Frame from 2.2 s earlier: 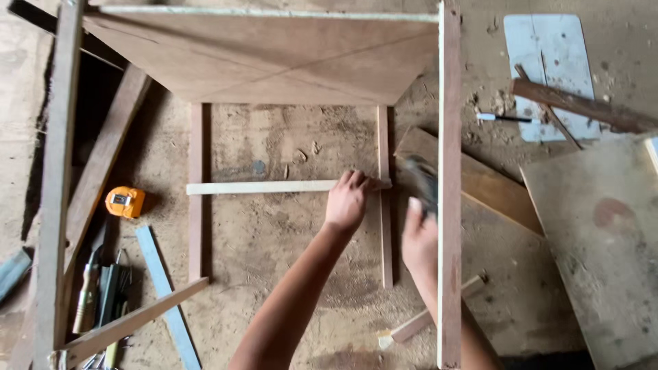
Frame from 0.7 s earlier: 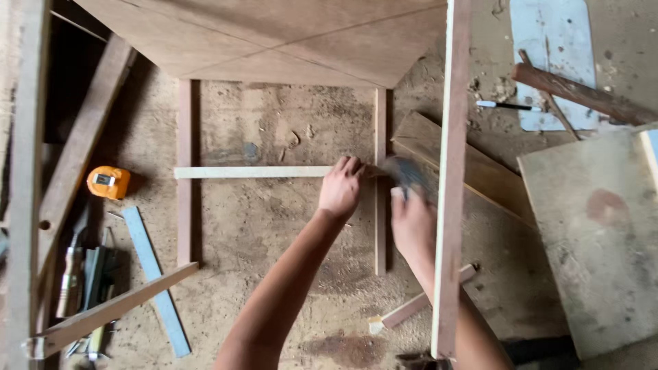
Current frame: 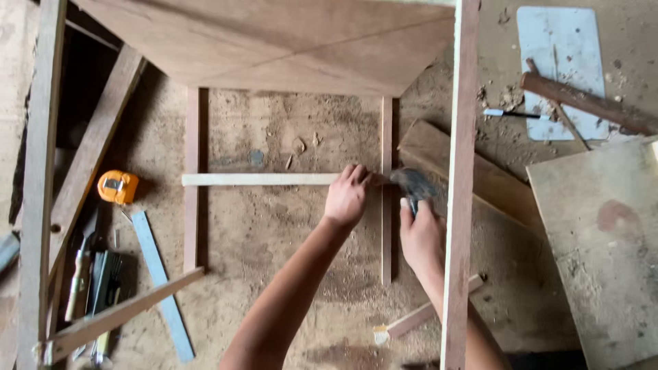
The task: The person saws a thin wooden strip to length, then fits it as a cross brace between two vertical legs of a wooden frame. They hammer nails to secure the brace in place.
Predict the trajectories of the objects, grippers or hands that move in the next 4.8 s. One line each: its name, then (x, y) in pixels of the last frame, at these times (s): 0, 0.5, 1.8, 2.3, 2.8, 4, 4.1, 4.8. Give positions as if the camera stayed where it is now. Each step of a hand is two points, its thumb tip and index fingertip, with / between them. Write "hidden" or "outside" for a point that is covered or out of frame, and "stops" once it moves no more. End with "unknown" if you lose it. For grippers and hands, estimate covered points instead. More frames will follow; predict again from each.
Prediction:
claw hammer with black handle: (423, 214) (416, 201) (415, 210) (441, 201) (448, 199) (415, 211) (439, 203) (429, 206)
left hand: (362, 180)/(369, 167) (362, 182)/(367, 171) (349, 177)/(352, 177) (348, 178)/(356, 178) (345, 180)/(353, 178) stops
right hand: (412, 196)/(417, 196) (404, 199)/(407, 201) (399, 199)/(405, 201) (416, 183)/(424, 177) (425, 188)/(425, 199) (399, 198)/(404, 203) (410, 194)/(418, 200) (410, 189)/(412, 202)

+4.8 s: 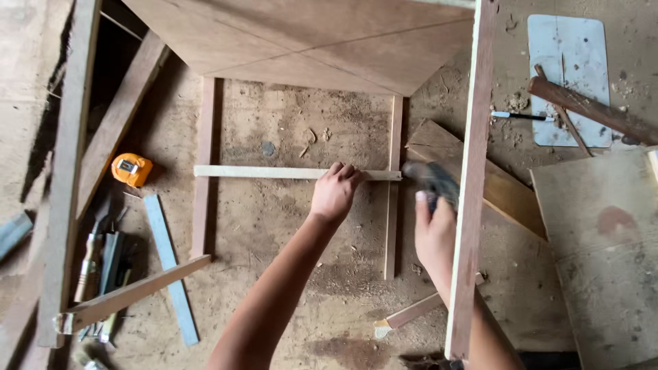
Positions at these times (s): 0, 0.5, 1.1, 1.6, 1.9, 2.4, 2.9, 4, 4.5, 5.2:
claw hammer with black handle: (436, 210) (452, 206) (432, 205) (443, 210) (425, 219) (441, 223) (428, 257) (439, 253) stops
left hand: (350, 180)/(358, 175) (348, 184)/(357, 180) (349, 183)/(360, 176) (352, 186)/(361, 179) (353, 184)/(362, 177) (352, 184)/(360, 179) (356, 205)/(357, 186) (369, 241)/(367, 235) (370, 209)/(369, 213) (369, 203)/(369, 201)
right hand: (417, 192)/(419, 205) (423, 192)/(418, 206) (421, 188)/(428, 200) (427, 187)/(437, 184) (413, 203)/(416, 213) (425, 206)/(439, 203) (410, 239)/(420, 240) (369, 194)/(384, 196) (380, 197)/(381, 211) (385, 201)/(384, 210)

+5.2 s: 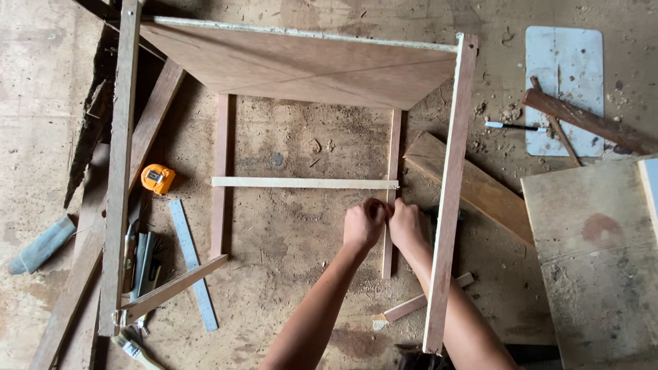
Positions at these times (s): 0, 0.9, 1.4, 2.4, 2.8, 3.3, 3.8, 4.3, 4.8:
left hand: (382, 206)/(382, 204) (403, 177)/(385, 175) (392, 173)/(384, 180) (376, 246)/(363, 237) (380, 243)/(368, 245) (383, 243)/(373, 237) (390, 243)/(374, 240) (382, 247)/(378, 240) (384, 226)/(370, 214)
right hand: (397, 204)/(396, 212) (388, 209)/(389, 215) (386, 196)/(388, 205) (397, 248)/(405, 247) (380, 212)/(389, 213) (377, 201)/(388, 210) (381, 196)/(386, 204) (393, 203)/(399, 210) (381, 187)/(382, 196)

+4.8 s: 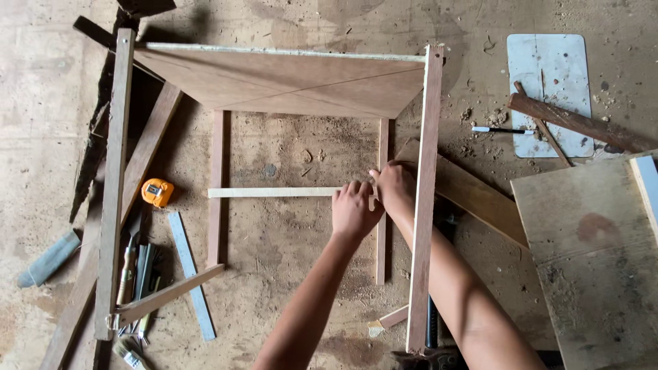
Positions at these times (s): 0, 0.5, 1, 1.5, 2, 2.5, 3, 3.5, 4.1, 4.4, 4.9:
claw hammer with black handle: (436, 269) (436, 269) (436, 269) (436, 269) (436, 269) (436, 269) (436, 269) (411, 243) (414, 319) (408, 265) (395, 202)
left hand: (379, 202)/(365, 191) (390, 145)/(373, 151) (386, 138)/(370, 152) (385, 136)/(372, 151) (378, 146)/(368, 144) (377, 135)/(370, 142) (377, 133)/(366, 141) (354, 210)/(344, 218) (360, 274)/(343, 276) (359, 214)/(344, 215) (359, 145)/(345, 154)
right hand: (376, 168)/(377, 178) (375, 171)/(381, 168) (377, 172)/(376, 181) (371, 171)/(377, 171) (373, 179)/(376, 177) (371, 164)/(374, 159) (363, 178)/(371, 170) (400, 232)/(420, 232) (401, 299)/(406, 306) (399, 247)/(395, 253) (385, 193)/(386, 194)

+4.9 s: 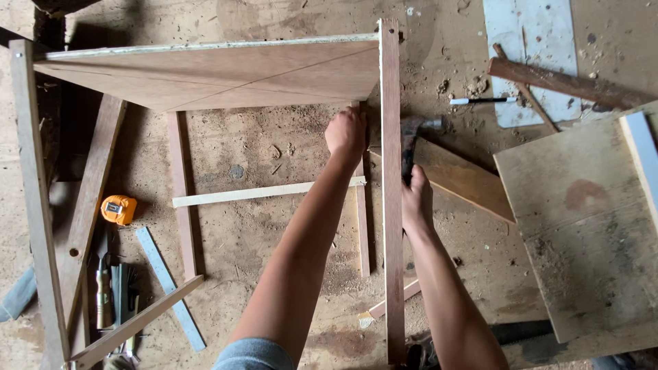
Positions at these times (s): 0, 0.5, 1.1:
claw hammer with black handle: (407, 175) (400, 173) (392, 133)
left hand: (364, 112)/(350, 123) (360, 95)/(353, 113) (358, 90)/(348, 98)
right hand: (396, 164)/(397, 165) (397, 173)/(388, 171) (374, 131)/(382, 124)

